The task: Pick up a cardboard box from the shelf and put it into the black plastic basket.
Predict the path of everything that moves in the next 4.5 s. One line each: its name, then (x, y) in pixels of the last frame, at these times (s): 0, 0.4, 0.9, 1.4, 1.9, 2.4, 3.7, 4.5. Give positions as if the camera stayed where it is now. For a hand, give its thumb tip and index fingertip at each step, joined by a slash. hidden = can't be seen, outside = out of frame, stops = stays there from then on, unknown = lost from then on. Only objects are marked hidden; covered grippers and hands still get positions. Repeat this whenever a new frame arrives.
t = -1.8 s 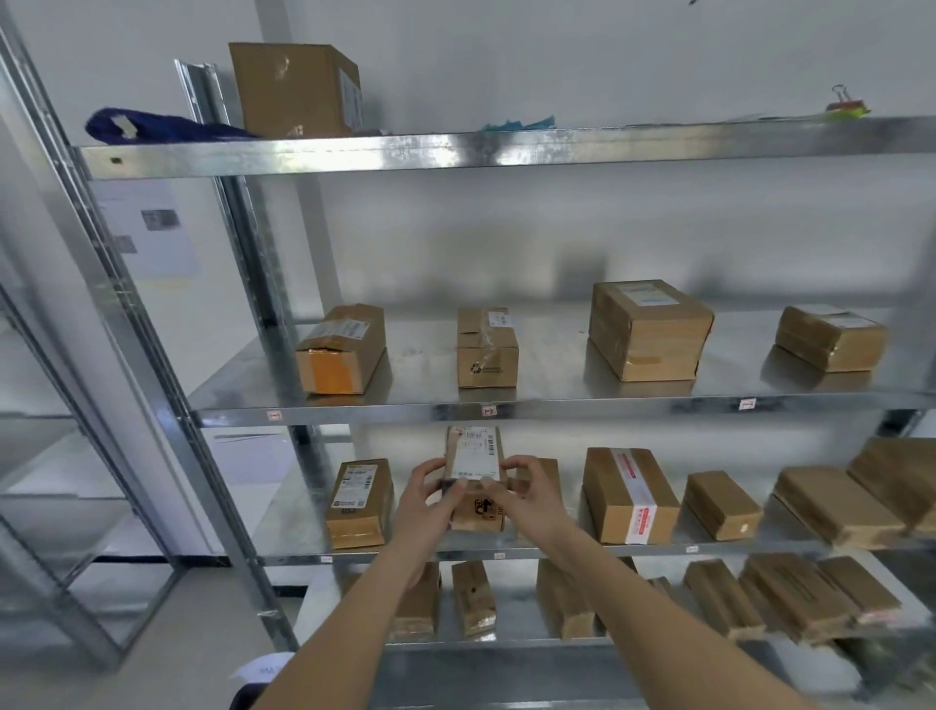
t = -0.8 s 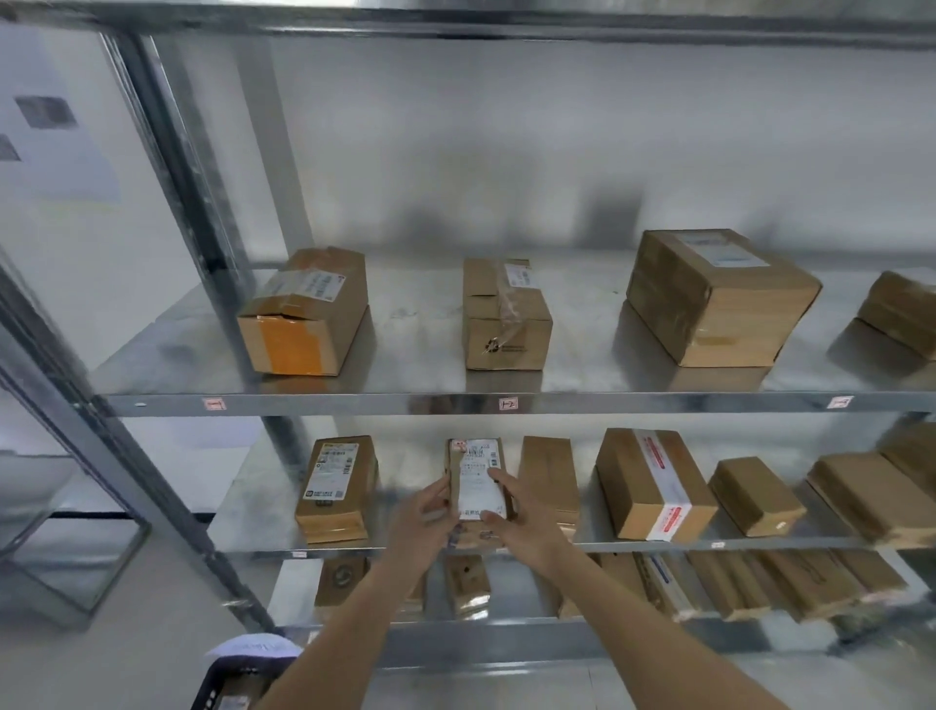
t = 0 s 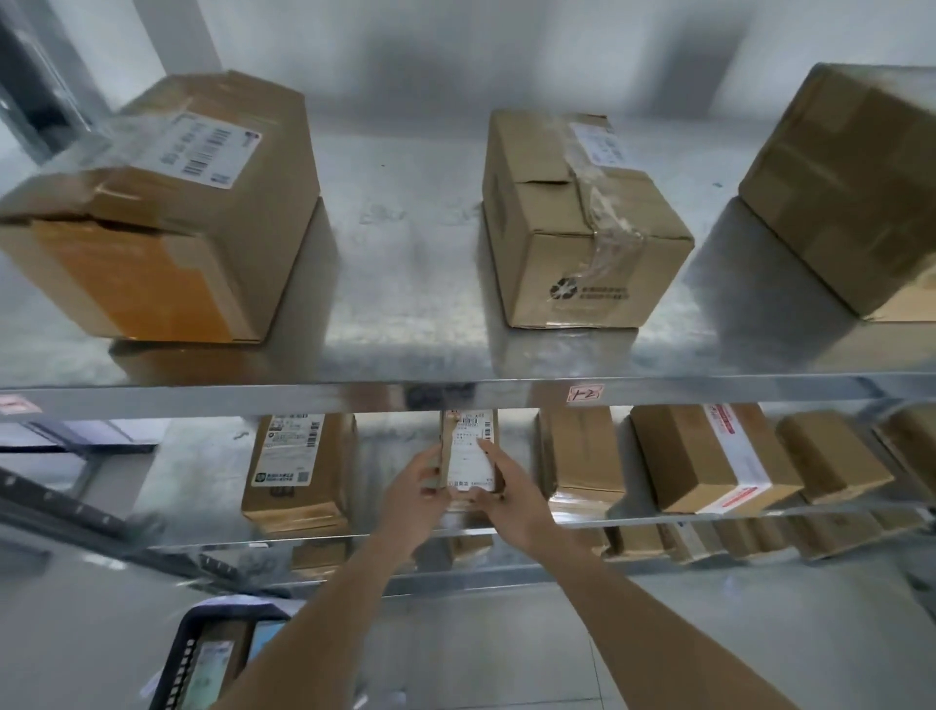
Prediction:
oblong cardboard box with green note: (581, 460) (581, 460) (581, 460) (593, 450) (617, 485) (684, 586) hidden hidden
left hand: (461, 493)/(449, 454) (473, 462)/(460, 429) (586, 472)/(560, 433) (587, 485)/(566, 434) (636, 553)/(588, 478) (692, 640)/(622, 533) unknown
right hand: (471, 494)/(479, 446) (520, 468)/(524, 422) (604, 479)/(609, 430) (593, 490)/(600, 431) (649, 519)/(648, 460) (717, 645)/(740, 519) unknown

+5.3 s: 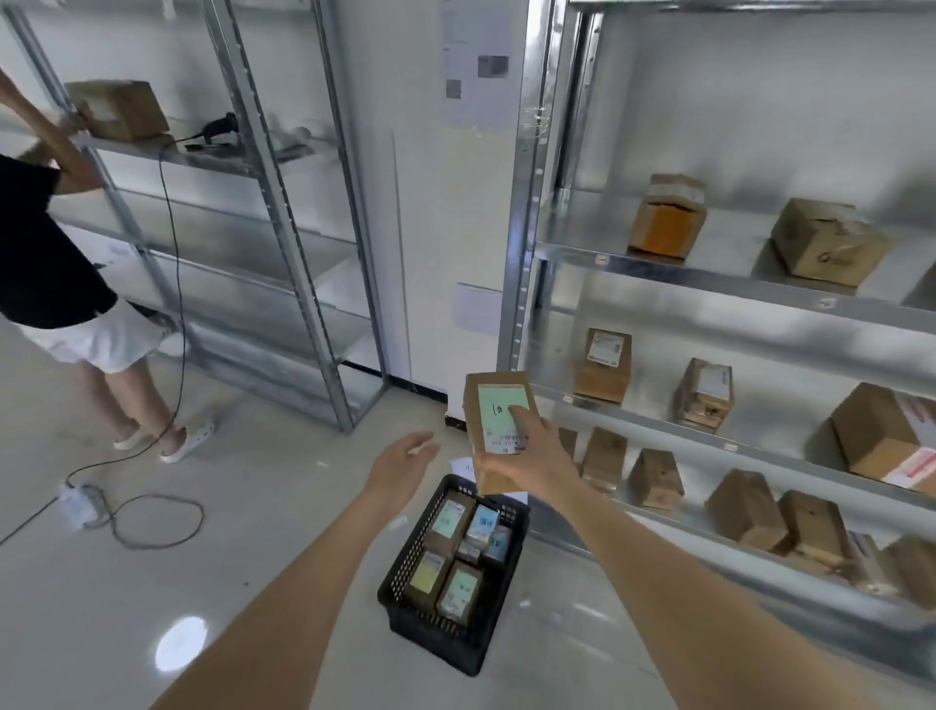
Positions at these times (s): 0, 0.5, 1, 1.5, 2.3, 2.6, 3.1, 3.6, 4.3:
oblong cardboard box with green note: (502, 429) (462, 446) (436, 540) (420, 567) (413, 575) (413, 580) (413, 580) hidden hidden
left hand: (438, 442)/(437, 433) (424, 454)/(421, 449) (411, 514)/(412, 506) (390, 540)/(391, 535) (394, 542)/(396, 536) (407, 526)/(410, 518) (500, 431)/(511, 412) (731, 364)/(749, 318) outside
right hand: (473, 462)/(509, 406) (441, 468)/(471, 438) (413, 551)/(443, 536) (398, 581)/(430, 564) (411, 588)/(427, 561) (434, 566)/(450, 548) (522, 464)/(549, 442) (784, 412)/(846, 361) outside

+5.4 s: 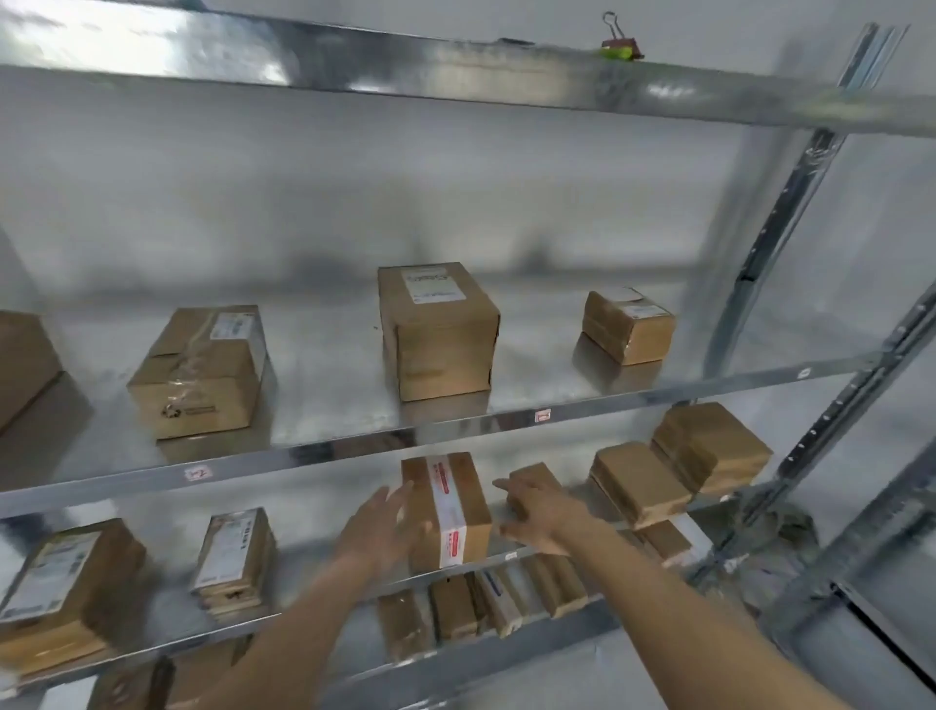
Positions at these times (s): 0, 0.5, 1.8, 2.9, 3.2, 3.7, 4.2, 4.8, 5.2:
cardboard box with red and white tape: (446, 508) (444, 510) (436, 566) (433, 551) (450, 544) (441, 535) (423, 515) stops
left hand: (434, 517)/(410, 477) (456, 521)/(430, 486) (425, 566)/(389, 554) (412, 575)/(380, 555) (448, 575)/(406, 539) (435, 571)/(413, 533) (410, 534)/(397, 506) (436, 507)/(416, 480) (531, 501)/(508, 474)
right hand: (492, 529)/(492, 477) (472, 531)/(470, 483) (443, 554)/(482, 511) (472, 554)/(490, 523) (488, 560)/(486, 511) (475, 558)/(471, 513) (443, 528)/(443, 494) (466, 501)/(465, 471) (550, 490)/(543, 463)

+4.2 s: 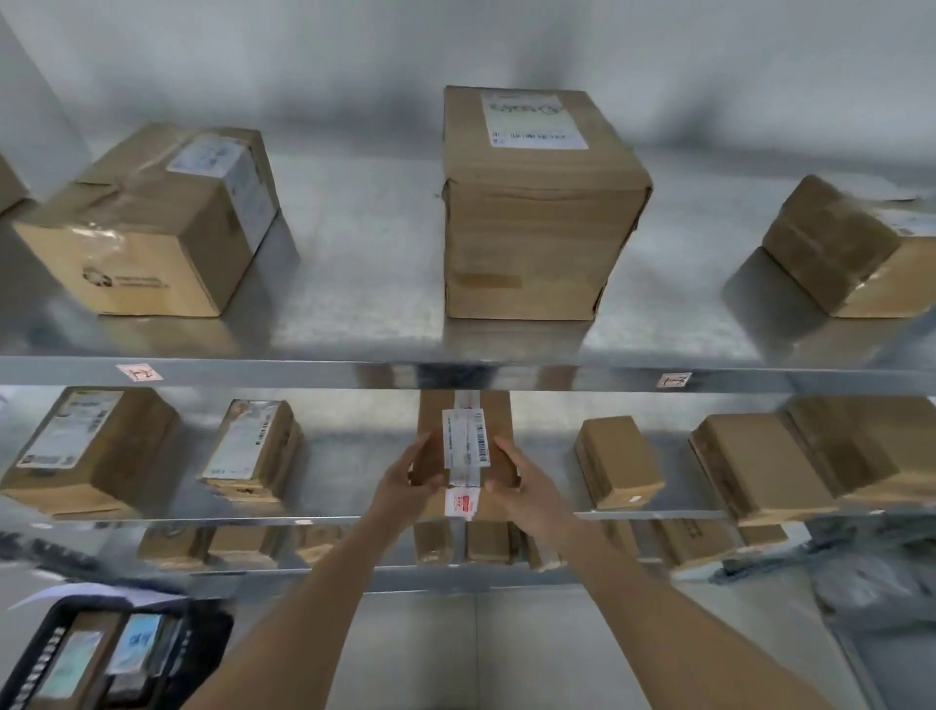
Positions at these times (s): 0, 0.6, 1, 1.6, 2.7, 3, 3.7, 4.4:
small cardboard box with green note: (617, 461) (617, 461) (617, 461) (621, 453) (701, 543) (756, 605) outside hidden
left hand: (442, 479)/(433, 439) (480, 454)/(461, 414) (609, 478)/(585, 432) (627, 482)/(615, 445) (732, 570)/(673, 545) (766, 699)/(726, 558) outside unknown
right hand: (484, 483)/(492, 438) (520, 456)/(526, 415) (639, 466)/(635, 426) (644, 478)/(638, 444) (738, 562)/(750, 540) (827, 703)/(832, 592) outside unknown

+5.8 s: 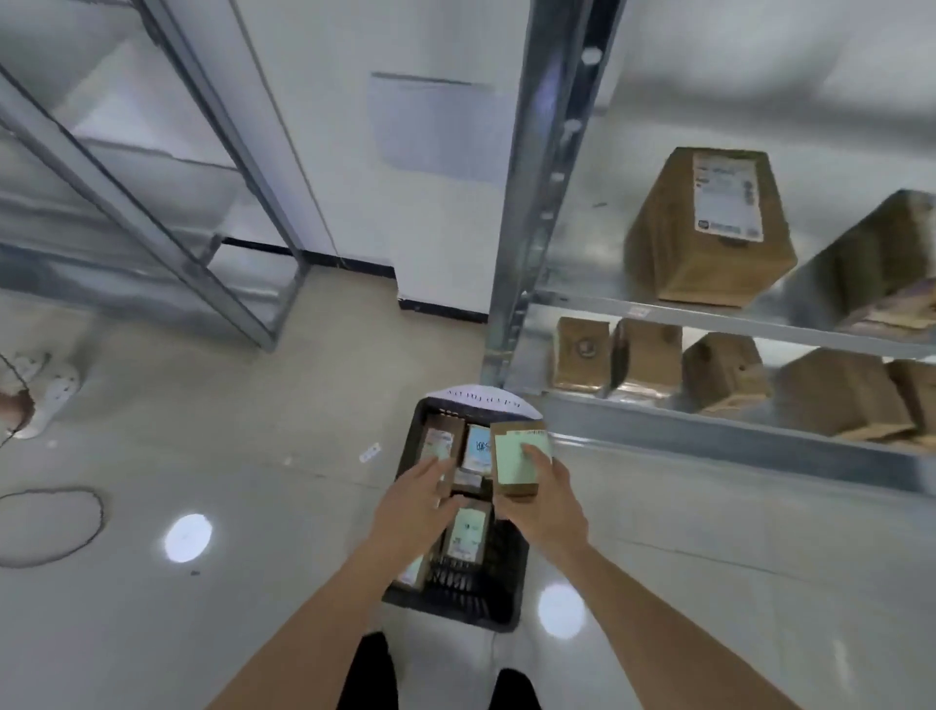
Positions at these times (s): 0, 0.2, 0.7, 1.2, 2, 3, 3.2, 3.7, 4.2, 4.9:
small cardboard box with green note: (521, 458) (510, 482) (507, 474) (509, 452) (508, 454) (544, 560) (544, 560) hidden hidden hidden
left hand: (458, 491)/(450, 454) (455, 491)/(455, 464) (455, 500)/(458, 480) (466, 493)/(469, 473) (466, 490)/(469, 474) (842, 506)/(808, 376) unknown
right hand: (492, 498)/(525, 446) (486, 505)/(515, 471) (485, 490)/(511, 468) (491, 471)/(512, 449) (499, 474)/(513, 450) outside unknown

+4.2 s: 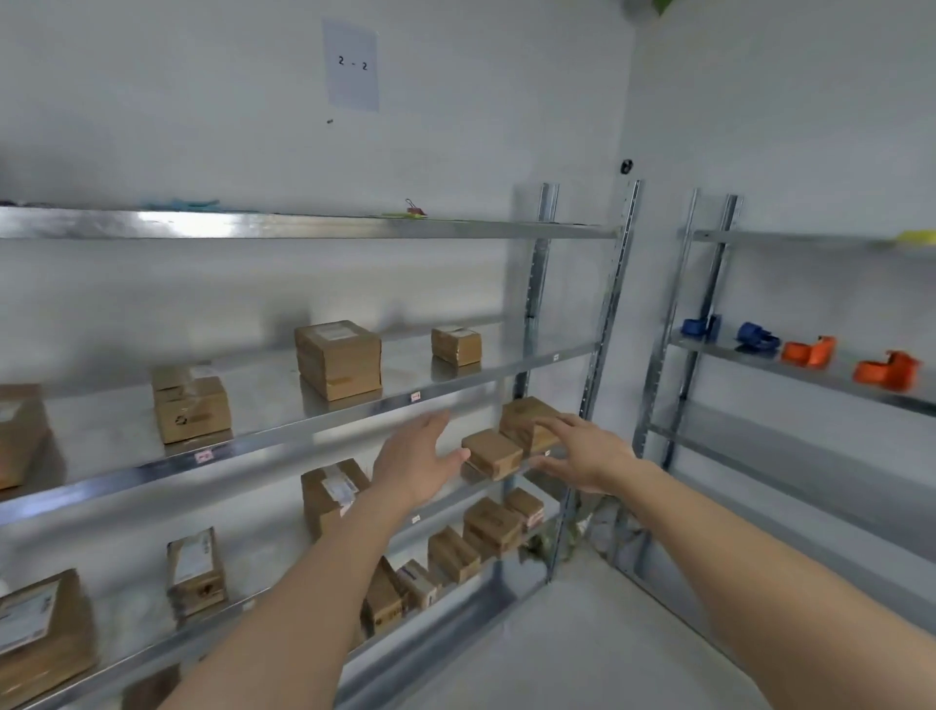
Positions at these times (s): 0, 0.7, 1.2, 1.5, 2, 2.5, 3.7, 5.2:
flat cardboard box with white label: (491, 452) (491, 452) (491, 452) (491, 452) (491, 449) (495, 444) (469, 434) (460, 446)
left hand: (466, 445)/(448, 408) (507, 398)/(494, 377) (499, 417)/(483, 404) (503, 439)/(485, 429) (505, 463)/(485, 445) (506, 440)/(475, 433) (471, 444)/(453, 436) (506, 412)/(488, 402)
right hand: (530, 457)/(534, 415) (541, 397)/(541, 372) (521, 415)/(516, 398) (511, 428)/(505, 423) (508, 453)/(496, 438) (502, 440)/(501, 428) (484, 439)/(478, 429) (525, 408)/(519, 398)

